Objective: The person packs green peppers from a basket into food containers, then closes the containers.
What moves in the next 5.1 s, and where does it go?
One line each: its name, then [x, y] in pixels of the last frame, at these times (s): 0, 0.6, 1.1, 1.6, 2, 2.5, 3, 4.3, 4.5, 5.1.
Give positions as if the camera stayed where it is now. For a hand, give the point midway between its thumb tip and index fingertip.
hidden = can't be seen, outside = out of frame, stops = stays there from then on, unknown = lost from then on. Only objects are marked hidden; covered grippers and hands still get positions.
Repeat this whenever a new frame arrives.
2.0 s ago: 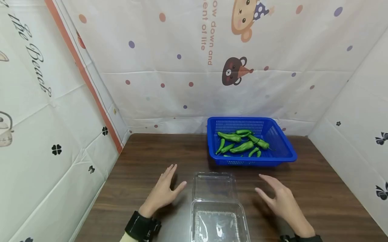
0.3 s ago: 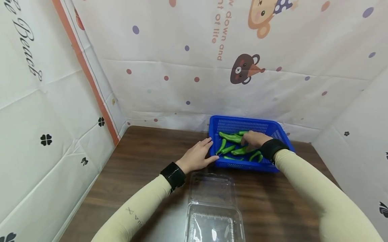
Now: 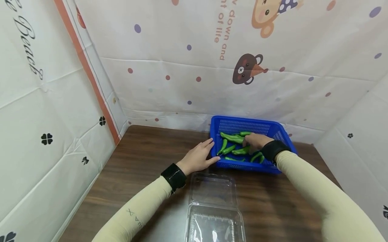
large green pepper with a long stem: [241, 151] [242, 151] [243, 142] [239, 147] [235, 156] [230, 171] [227, 184] [213, 221] [211, 225] [208, 233]
left hand: [218, 151] [218, 152] [221, 152] [220, 159] [215, 171] [209, 180] [204, 190] [197, 226] [197, 229] [196, 233]
right hand: [248, 151] [249, 152] [248, 144] [244, 150] [240, 159] [235, 174] [233, 187] [218, 224] [216, 228] [213, 236]

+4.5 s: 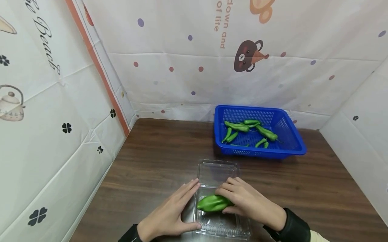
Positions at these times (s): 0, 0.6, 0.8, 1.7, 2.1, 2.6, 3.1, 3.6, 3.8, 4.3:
large green pepper with a long stem: [215, 203] [213, 211] [213, 213] [213, 215] [213, 215] [212, 216] [212, 216] [214, 215] stops
left hand: [202, 207] [202, 211] [202, 211] [201, 211] [201, 211] [201, 211] [202, 212] [201, 205] [203, 196] [213, 165]
right hand: [220, 207] [217, 214] [217, 215] [218, 220] [218, 220] [218, 220] [218, 221] [218, 213] [220, 193] [232, 142]

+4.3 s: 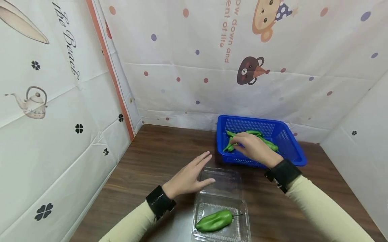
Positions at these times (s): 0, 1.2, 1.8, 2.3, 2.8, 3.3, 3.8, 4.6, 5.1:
pair of small green peppers: [232, 148] [232, 148] [231, 147] [231, 147] [234, 146] [235, 144] [237, 142] [242, 141] [243, 139]
left hand: [214, 170] [226, 149] [224, 147] [224, 147] [225, 146] [224, 148] [221, 148] [218, 157] [213, 169]
right hand: [233, 149] [234, 147] [239, 147] [239, 147] [240, 147] [241, 145] [245, 146] [248, 146] [249, 145]

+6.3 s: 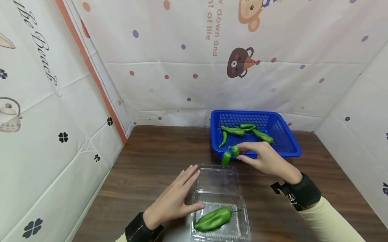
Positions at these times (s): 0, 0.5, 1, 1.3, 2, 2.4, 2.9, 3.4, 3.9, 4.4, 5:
pair of small green peppers: [230, 155] [230, 172] [231, 185] [224, 195] [210, 210] stops
left hand: [203, 190] [205, 195] [205, 199] [203, 203] [200, 211] unknown
right hand: [239, 155] [237, 169] [237, 181] [232, 190] [222, 206] [220, 209] [220, 210] [218, 196] [226, 159] [241, 131] [249, 123]

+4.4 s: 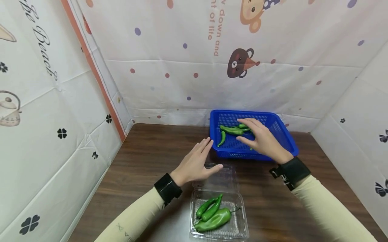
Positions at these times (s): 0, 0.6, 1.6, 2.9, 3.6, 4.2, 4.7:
left hand: [218, 154] [223, 148] [224, 146] unknown
right hand: [241, 131] [248, 123] [256, 130] [263, 136] [262, 137] [262, 137] [267, 131]

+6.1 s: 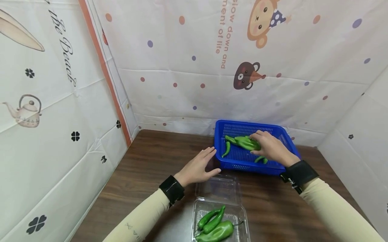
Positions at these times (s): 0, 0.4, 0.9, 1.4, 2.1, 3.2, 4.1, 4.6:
large ridged green pepper: [248, 143] [243, 149] [237, 158] [235, 167] [230, 181] [222, 198] [212, 210] [211, 211]
left hand: [219, 162] [216, 165] [214, 171] [212, 180] unknown
right hand: [252, 148] [246, 154] [241, 162] [237, 172] [232, 185] [226, 203] [217, 213] [218, 216]

